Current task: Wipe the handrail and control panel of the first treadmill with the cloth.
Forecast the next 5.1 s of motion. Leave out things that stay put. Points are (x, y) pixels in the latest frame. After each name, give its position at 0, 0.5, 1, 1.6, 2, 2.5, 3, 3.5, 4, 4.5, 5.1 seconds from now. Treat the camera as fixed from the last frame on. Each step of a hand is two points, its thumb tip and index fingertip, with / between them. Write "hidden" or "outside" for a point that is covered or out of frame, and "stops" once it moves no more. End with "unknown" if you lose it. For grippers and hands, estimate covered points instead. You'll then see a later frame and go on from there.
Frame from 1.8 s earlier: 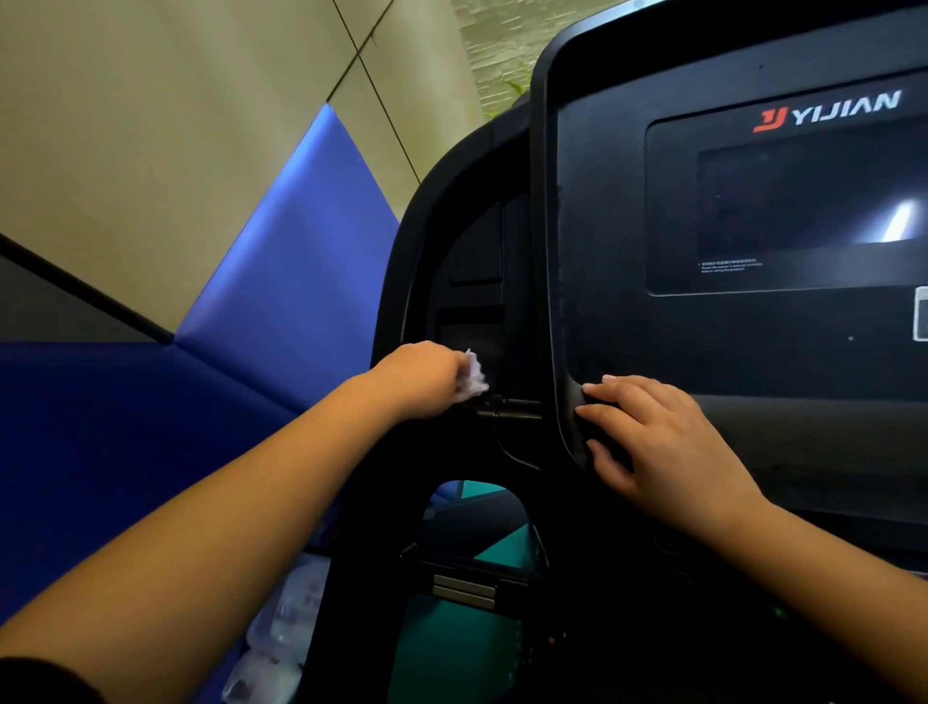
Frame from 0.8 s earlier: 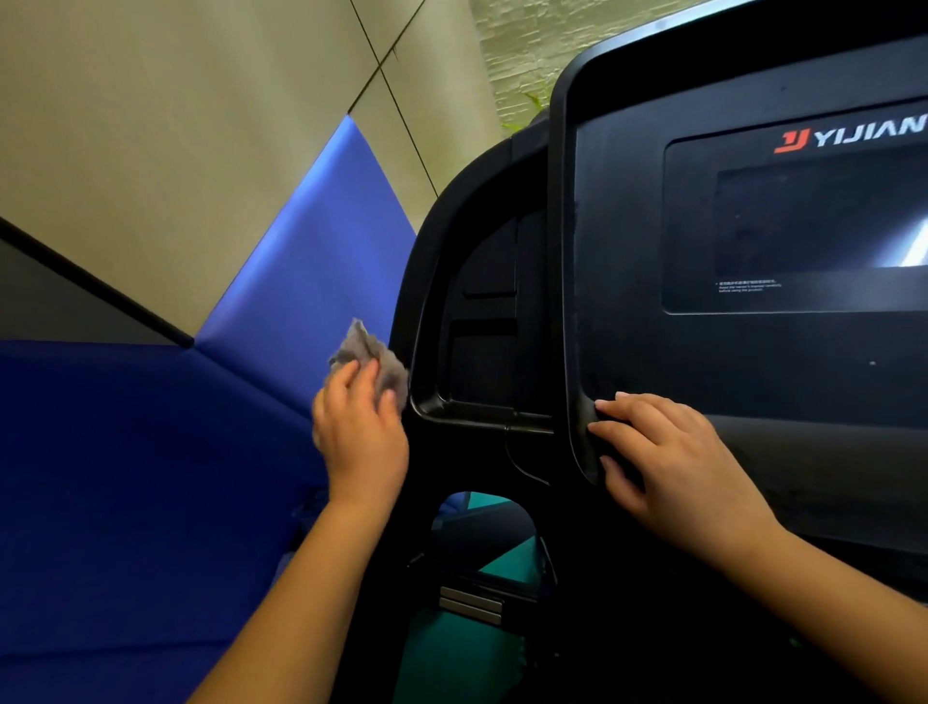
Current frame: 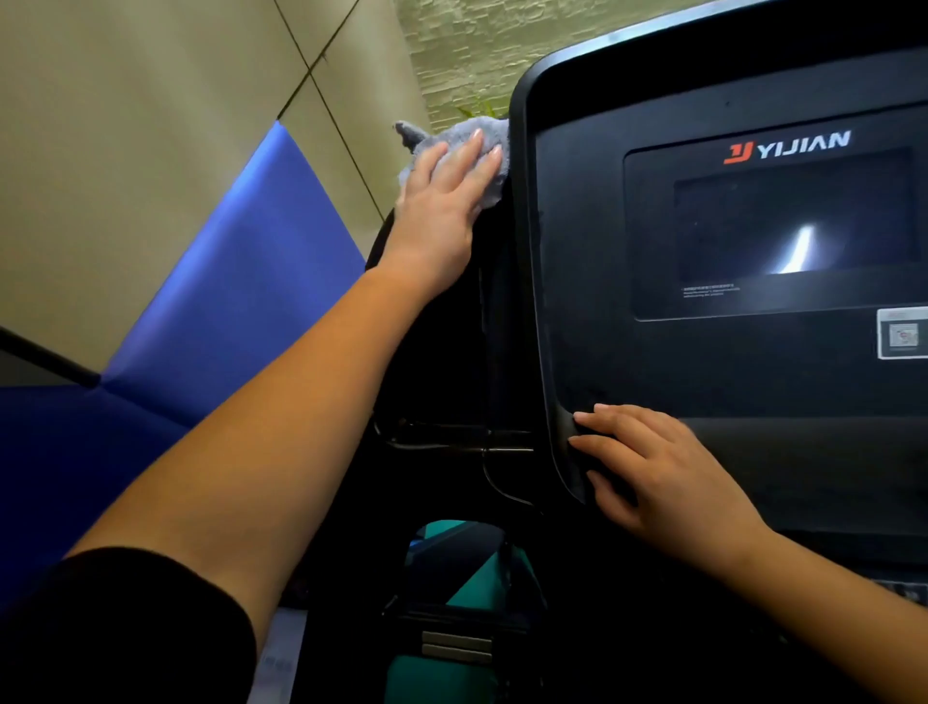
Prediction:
small gray cloth: (461, 152) (361, 381) outside outside outside outside outside outside outside (317, 608) outside
left hand: (471, 205)/(490, 151) (365, 420)/(364, 367) outside outside outside outside outside outside outside (312, 637)/(331, 595) outside
right hand: (594, 476)/(577, 443) (597, 471)/(581, 439) (627, 566)/(619, 501) outside outside outside outside outside outside outside outside

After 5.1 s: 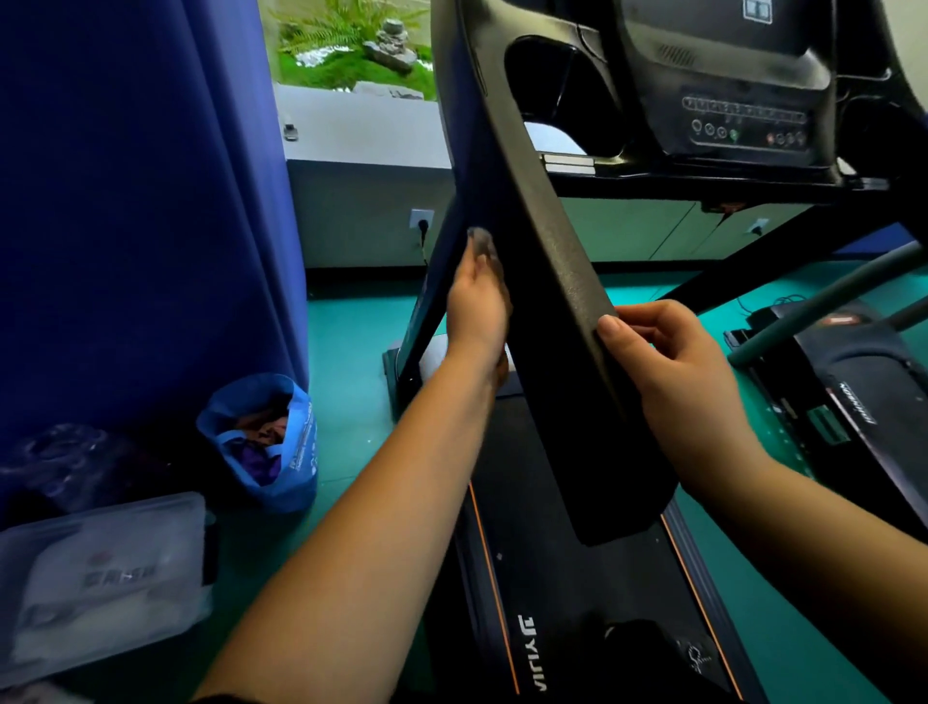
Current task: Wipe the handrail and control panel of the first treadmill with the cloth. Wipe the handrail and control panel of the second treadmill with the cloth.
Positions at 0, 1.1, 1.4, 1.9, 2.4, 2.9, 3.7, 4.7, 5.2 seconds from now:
small gray cloth: (486, 254) (516, 376) (545, 474) (598, 689) outside outside hidden hidden outside
left hand: (485, 252)/(484, 238) (510, 332)/(546, 337) (543, 430)/(582, 426) (589, 660)/(603, 637) outside outside unknown
right hand: (600, 320)/(602, 316) (609, 315)/(607, 319) (608, 316)/(608, 321) (716, 554)/(704, 527) outside unknown

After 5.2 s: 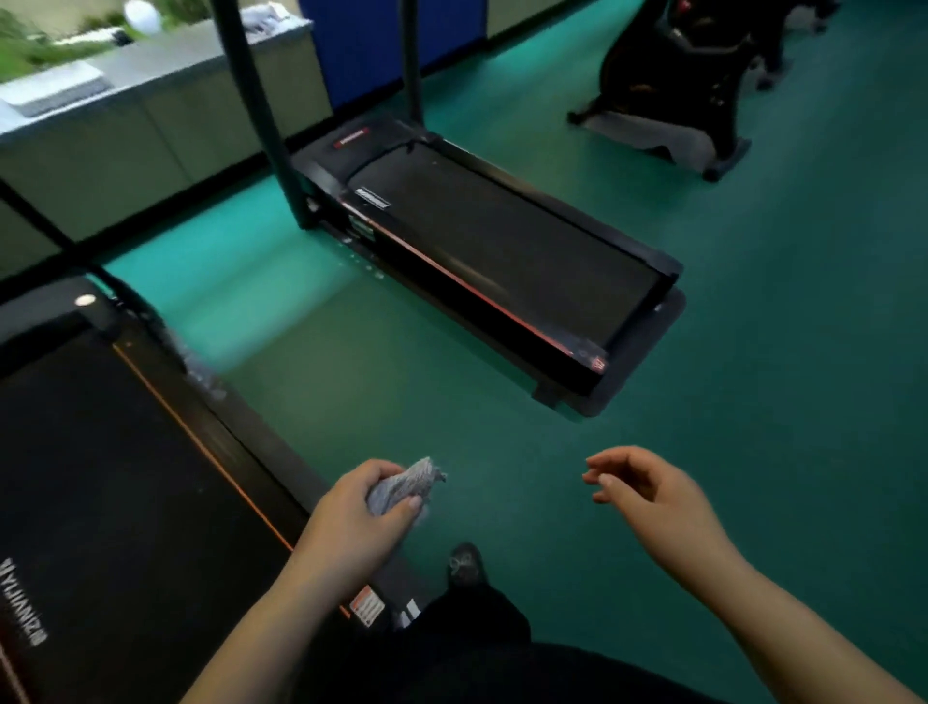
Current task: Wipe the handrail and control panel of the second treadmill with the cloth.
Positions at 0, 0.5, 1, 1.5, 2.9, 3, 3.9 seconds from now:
small gray cloth: (405, 486) (313, 283) (264, 188) (219, 112) outside outside outside
left hand: (421, 497)/(415, 486) (323, 288)/(319, 279) (275, 193)/(269, 185) (230, 117)/(224, 110) outside outside outside
right hand: (600, 481)/(586, 470) (442, 250)/(429, 242) (368, 157)/(356, 149) (311, 83)/(301, 76) outside outside outside

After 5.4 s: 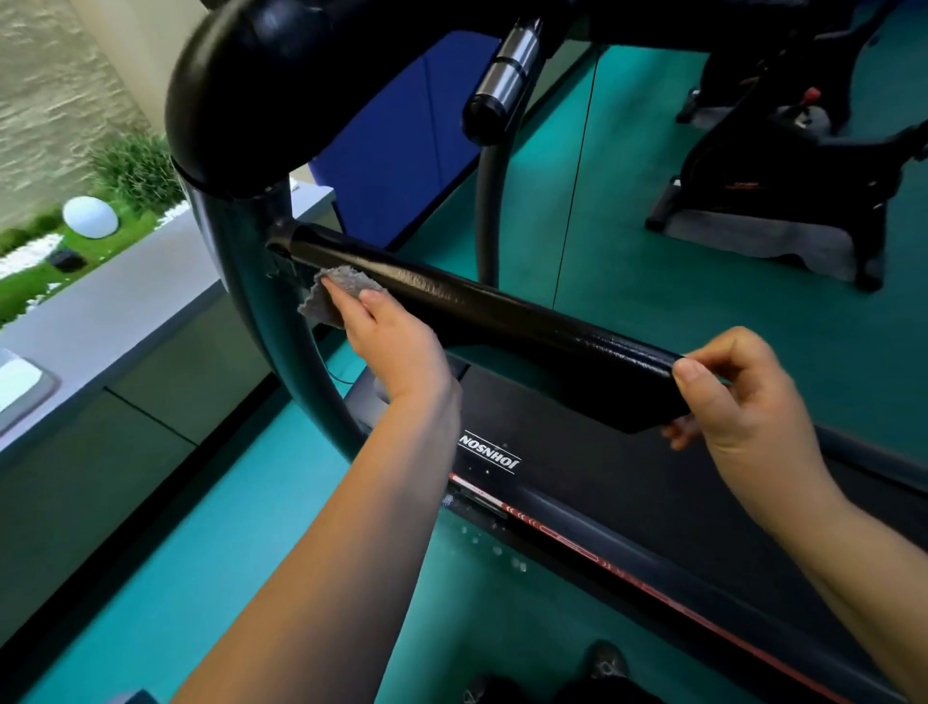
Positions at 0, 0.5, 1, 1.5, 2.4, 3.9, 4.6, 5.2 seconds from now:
small gray cloth: (335, 293) (515, 366) (739, 471) (728, 333) (442, 272) (625, 380) (738, 243) (500, 42)
left hand: (362, 292)/(322, 277) (548, 365)/(499, 339) (751, 465)/(698, 430) (664, 475)/(657, 441) (642, 333)/(593, 337) (640, 334)/(595, 366) (618, 307)/(551, 313) (545, 331)/(461, 329)
right hand: (670, 360)/(689, 377) (719, 377)/(692, 375) (758, 453)/(734, 465) (742, 321)/(698, 329) (474, 271)/(431, 276) (628, 361)/(596, 386) (751, 209)/(704, 222) (546, 67)/(486, 46)

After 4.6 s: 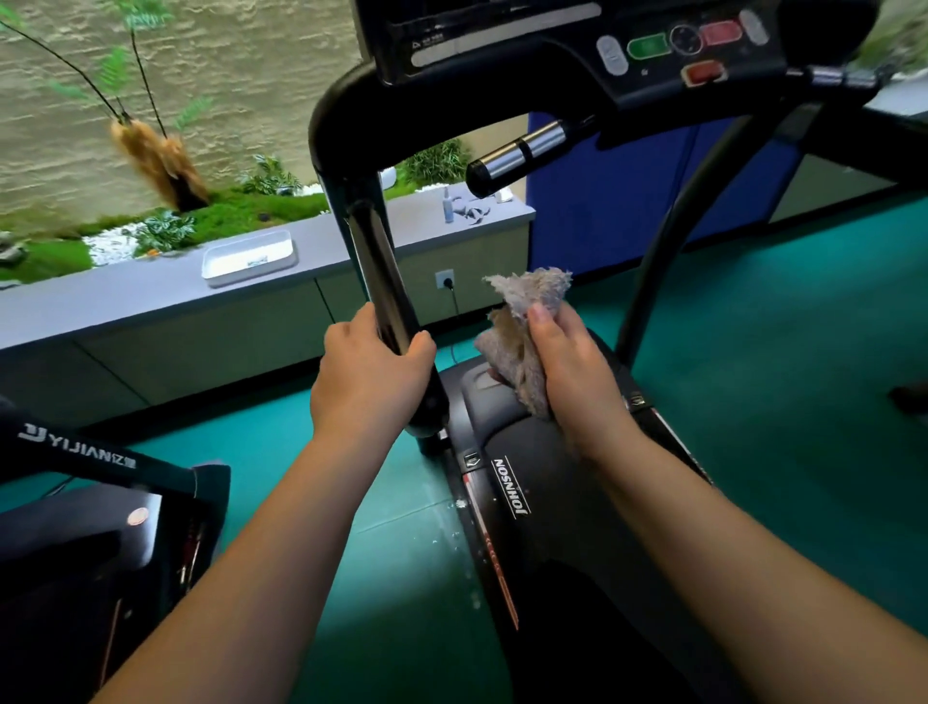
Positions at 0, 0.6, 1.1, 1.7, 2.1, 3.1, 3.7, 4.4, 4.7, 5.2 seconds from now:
small gray cloth: (521, 327) (523, 127) (462, 190) (509, 161) (522, 152) (564, 121) (451, 211) (552, 183) (469, 216) (469, 206)
left hand: (421, 328)/(392, 312) (417, 335)/(364, 301) (415, 327)/(364, 292) stops
right hand: (527, 301)/(507, 299) (544, 154)/(525, 128) (497, 212)/(460, 186) (535, 192)/(519, 143) (550, 175)/(526, 131) (591, 114)/(582, 98) (477, 215)/(462, 197) (544, 192)/(550, 168) (463, 220)/(481, 203) (472, 210)/(480, 186)

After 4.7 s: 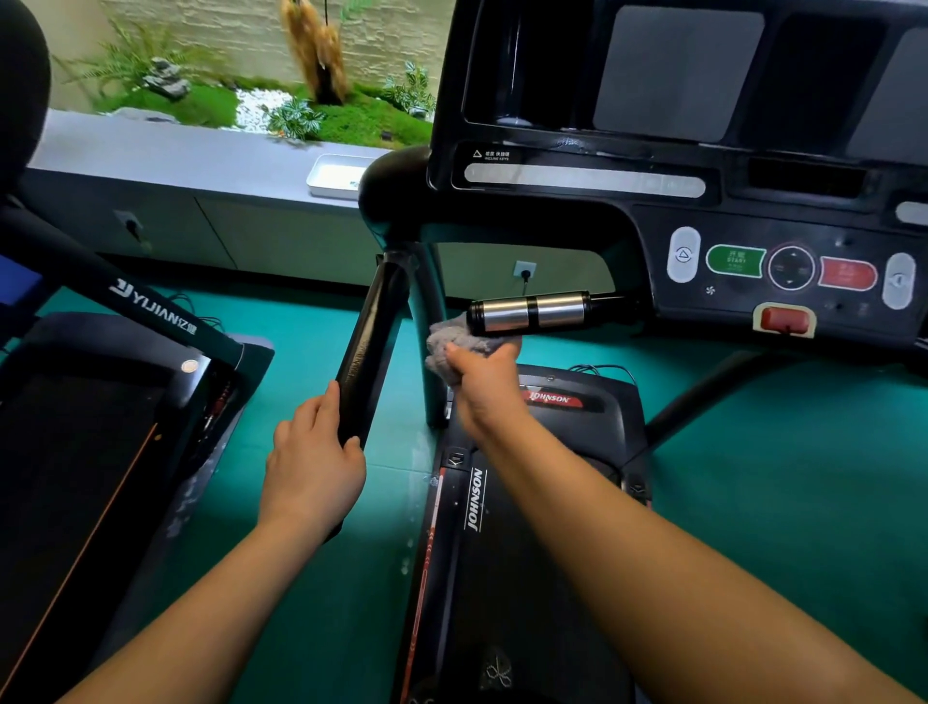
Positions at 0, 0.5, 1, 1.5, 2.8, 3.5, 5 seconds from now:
small gray cloth: (457, 347) (456, 342) (479, 375) (493, 366) (505, 99) (559, 111) (476, 90)
left hand: (351, 436)/(327, 382) (351, 436)/(327, 381) (347, 433)/(339, 387) (486, 354)/(498, 323) (523, 129)/(522, 103) (590, 145)/(573, 112) (489, 126)/(464, 84)
right hand: (446, 351)/(478, 336) (452, 353)/(482, 321) (465, 412)/(488, 339) (512, 377)/(484, 354) (541, 335)/(536, 301) (692, 293)/(698, 264) (689, 242)/(695, 195)

